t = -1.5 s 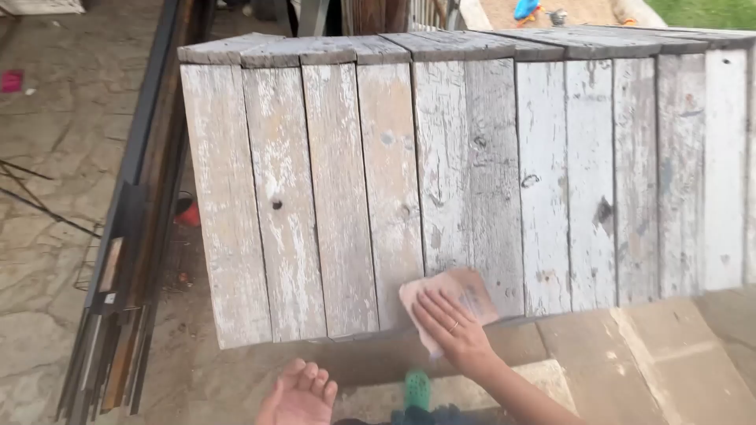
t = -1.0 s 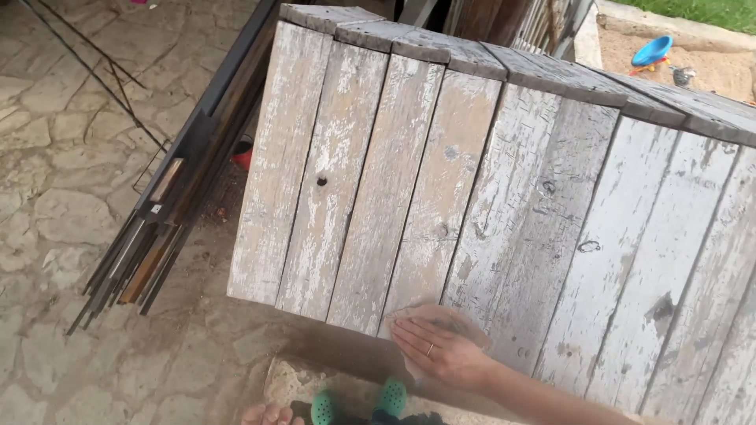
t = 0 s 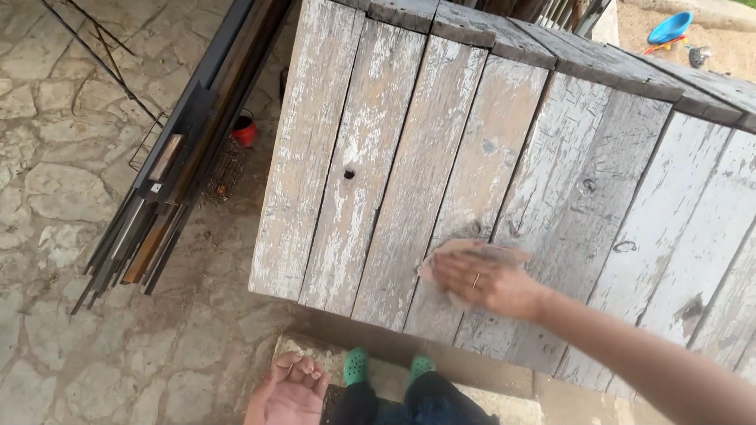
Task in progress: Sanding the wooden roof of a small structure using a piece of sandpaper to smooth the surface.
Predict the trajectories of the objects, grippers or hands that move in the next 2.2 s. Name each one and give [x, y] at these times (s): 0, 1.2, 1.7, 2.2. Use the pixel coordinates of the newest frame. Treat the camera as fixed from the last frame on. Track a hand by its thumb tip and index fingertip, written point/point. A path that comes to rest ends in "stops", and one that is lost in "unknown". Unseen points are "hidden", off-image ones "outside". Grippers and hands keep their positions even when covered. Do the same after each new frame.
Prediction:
red and tan sandpaper sheet: [470, 267] [512, 147] [481, 244] [494, 202]
left hand: [277, 383]/[294, 367] outside outside outside
right hand: [466, 295]/[436, 284] [522, 184]/[496, 181] [473, 249]/[474, 246] [474, 237]/[460, 220]

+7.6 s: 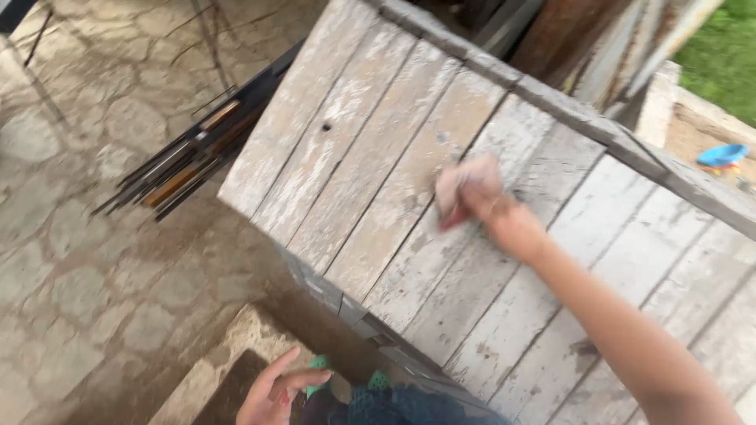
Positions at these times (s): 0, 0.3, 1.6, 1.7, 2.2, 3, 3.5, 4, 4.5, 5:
red and tan sandpaper sheet: [467, 189] [451, 222] [455, 298] [442, 285] [355, 243] [472, 155] [501, 119] [496, 168] [494, 151] [499, 112]
left hand: [287, 387]/[295, 347] [319, 359]/[328, 324] [455, 304]/[448, 286] [439, 290]/[432, 278] [350, 255]/[342, 296] [469, 190]/[497, 163] [525, 157]/[533, 118] [497, 202]/[523, 183] [517, 190]/[520, 153] [525, 146]/[519, 108]
right hand: [478, 198]/[452, 216] [442, 259]/[422, 236] [488, 282]/[477, 276] [496, 275]/[481, 283] [450, 270]/[437, 264] [472, 318]/[461, 308] [503, 334]/[491, 323] [593, 315]/[638, 312] [596, 307]/[631, 300] [594, 306]/[630, 298]

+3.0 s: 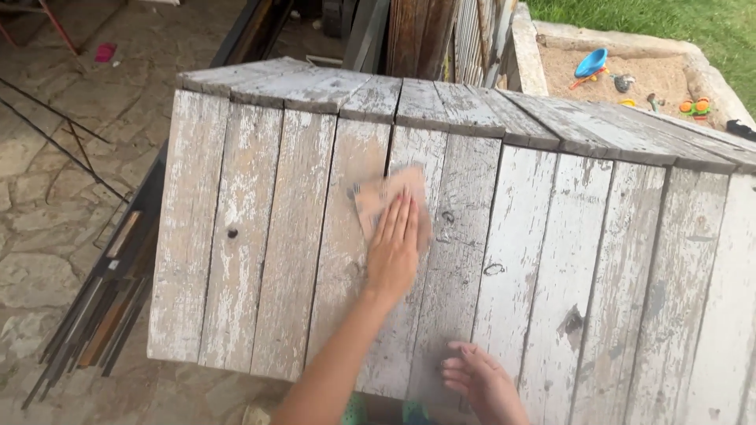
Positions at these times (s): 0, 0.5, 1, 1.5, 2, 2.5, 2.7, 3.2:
red and tan sandpaper sheet: [390, 203] [399, 160] [416, 208] [408, 195] [394, 156] [357, 142] [369, 181] [369, 138]
left hand: [403, 236]/[415, 201] [438, 184]/[427, 148] [433, 240]/[447, 211] [445, 221]/[432, 185] [432, 178]/[410, 144] [385, 162]/[366, 136] [383, 215]/[380, 179] [385, 161]/[382, 130]
right hand: [463, 352]/[449, 346] [497, 353]/[482, 345] [563, 308]/[597, 285] [563, 299]/[587, 275] [561, 300]/[585, 274] [561, 304]/[585, 281] [567, 310]/[590, 285] [562, 297]/[584, 275]

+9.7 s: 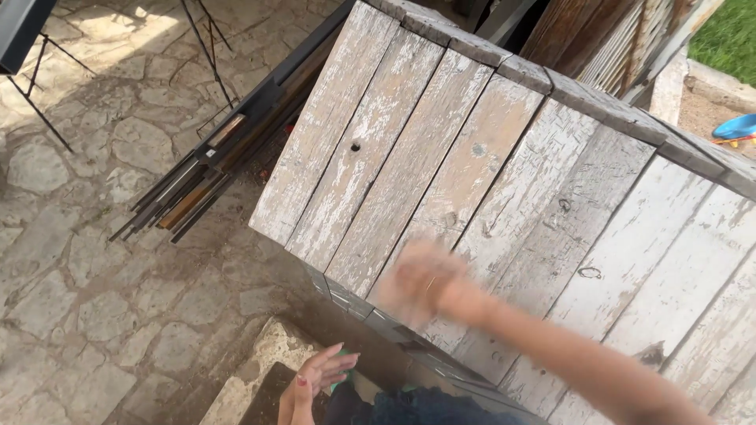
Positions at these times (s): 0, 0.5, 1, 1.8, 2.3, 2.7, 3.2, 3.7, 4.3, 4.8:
red and tan sandpaper sheet: [416, 283] [427, 241] [497, 224] [458, 310] [507, 204] [482, 193] [404, 288] [435, 292] [486, 222] [549, 177]
left hand: [294, 373]/[340, 345] [293, 381]/[338, 352] [312, 390]/[348, 362] outside/[384, 399] outside/[381, 404] outside/[377, 407] outside/[361, 405] outside/[353, 401] [321, 410]/[351, 377] [327, 404]/[358, 371]
right hand: [393, 263]/[382, 249] [441, 240]/[421, 238] [485, 247]/[478, 232] [462, 315]/[448, 292] [498, 237]/[485, 234] [465, 222]/[458, 232] [426, 272]/[403, 280] [444, 307]/[418, 296] [452, 250]/[448, 240] [522, 203]/[518, 194]

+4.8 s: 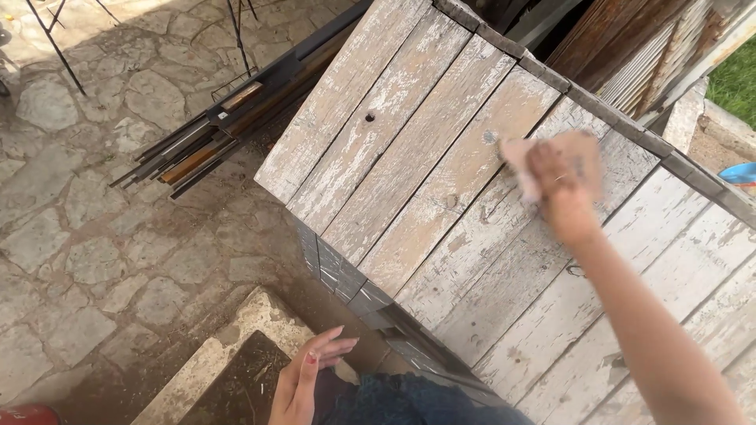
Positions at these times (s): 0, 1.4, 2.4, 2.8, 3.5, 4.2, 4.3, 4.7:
red and tan sandpaper sheet: [553, 168] [435, 257] [417, 382] [410, 352] [539, 184] [567, 158] [532, 200] [530, 199]
left hand: [308, 351]/[341, 330] [372, 376]/[354, 336] [394, 391]/[375, 409] [393, 347]/[390, 341] [350, 231]/[364, 218] [336, 244]/[351, 218] [331, 249]/[348, 223] [335, 248]/[336, 206]
right hand: [523, 191]/[520, 181] [454, 241]/[430, 244] [425, 369]/[411, 353] [416, 344]/[399, 315] [501, 179]/[529, 162] [518, 178]/[549, 136] [501, 204]/[527, 164] [495, 196]/[519, 165]

